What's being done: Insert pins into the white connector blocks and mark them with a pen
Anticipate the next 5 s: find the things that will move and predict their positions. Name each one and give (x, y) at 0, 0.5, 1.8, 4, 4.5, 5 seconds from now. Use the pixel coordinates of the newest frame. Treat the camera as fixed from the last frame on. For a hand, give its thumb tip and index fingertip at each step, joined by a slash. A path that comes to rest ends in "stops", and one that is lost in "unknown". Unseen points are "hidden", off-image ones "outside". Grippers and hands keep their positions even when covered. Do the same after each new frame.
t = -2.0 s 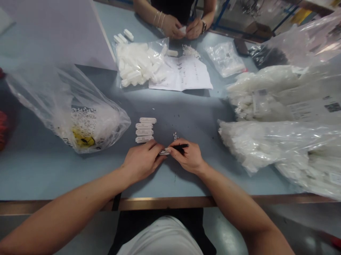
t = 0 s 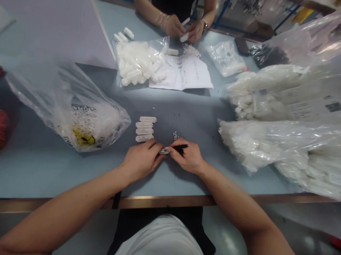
black pen: (180, 147) (181, 147) (178, 147) hidden hidden (195, 134)
white connector block: (165, 151) (166, 150) (165, 151) hidden (169, 163) (170, 149)

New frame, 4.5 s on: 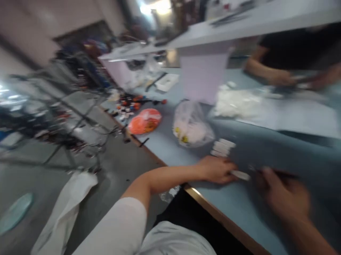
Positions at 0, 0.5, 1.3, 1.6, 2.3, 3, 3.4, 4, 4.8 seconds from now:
black pen: hidden (285, 165) (285, 168) (284, 168) (315, 169) (287, 168) (288, 168) stops
white connector block: (240, 175) (244, 166) (243, 175) (224, 158) (222, 151) stops
left hand: (240, 180)/(237, 171) (238, 170)/(239, 161) (233, 176)/(233, 172) (217, 161)/(214, 157) (218, 134)/(212, 134) (193, 118)/(188, 119) (208, 123)/(203, 120) (214, 128)/(210, 124) (230, 151)/(229, 143)

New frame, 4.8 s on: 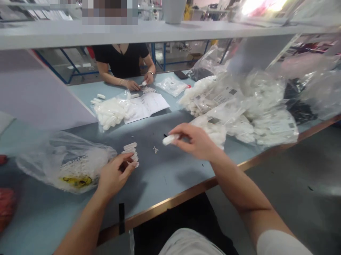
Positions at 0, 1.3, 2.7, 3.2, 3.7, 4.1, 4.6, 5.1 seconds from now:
white connector block: (170, 140) (153, 167) (156, 171) (153, 169) (153, 171) (154, 173) (154, 172) (157, 170)
left hand: (134, 162)/(132, 155) (149, 173)/(149, 167) (152, 176)/(152, 170) stops
right hand: (176, 140)/(172, 133) (158, 148)/(156, 148) (161, 152)/(156, 152) (155, 165)/(151, 167) (155, 169)/(153, 172) (156, 171)/(155, 171) (154, 170)/(154, 167) (159, 152)/(159, 153)

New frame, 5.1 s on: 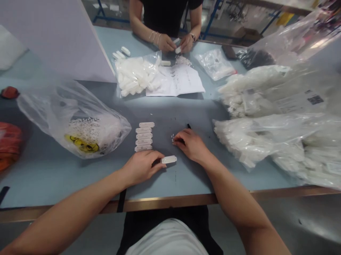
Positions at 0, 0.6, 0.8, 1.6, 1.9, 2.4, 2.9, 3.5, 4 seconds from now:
right hand: (176, 142)/(176, 142) (181, 140)/(179, 142) (181, 140)/(177, 141) (170, 154)/(164, 156) (170, 155)/(165, 157) (169, 157)/(166, 159) (167, 159)/(167, 158) (173, 146)/(172, 147) (177, 138)/(176, 139)

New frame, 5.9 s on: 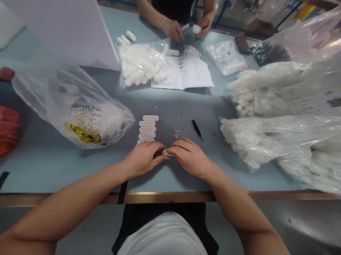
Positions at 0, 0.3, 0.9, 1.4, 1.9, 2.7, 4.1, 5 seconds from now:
right hand: (173, 152)/(167, 154) (173, 153)/(167, 156) (173, 157)/(168, 155) (185, 133)/(180, 132) (187, 133)/(184, 134) (174, 150)/(169, 150) (171, 154)/(170, 154) (177, 151)/(168, 149)

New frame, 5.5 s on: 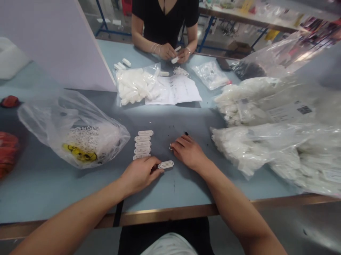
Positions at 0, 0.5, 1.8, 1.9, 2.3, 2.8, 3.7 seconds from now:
right hand: (173, 147)/(173, 149) (174, 146)/(174, 148) (171, 163)/(166, 164) (170, 162)/(165, 164) (169, 164)/(163, 165) (166, 166)/(164, 167) (164, 163)/(164, 164)

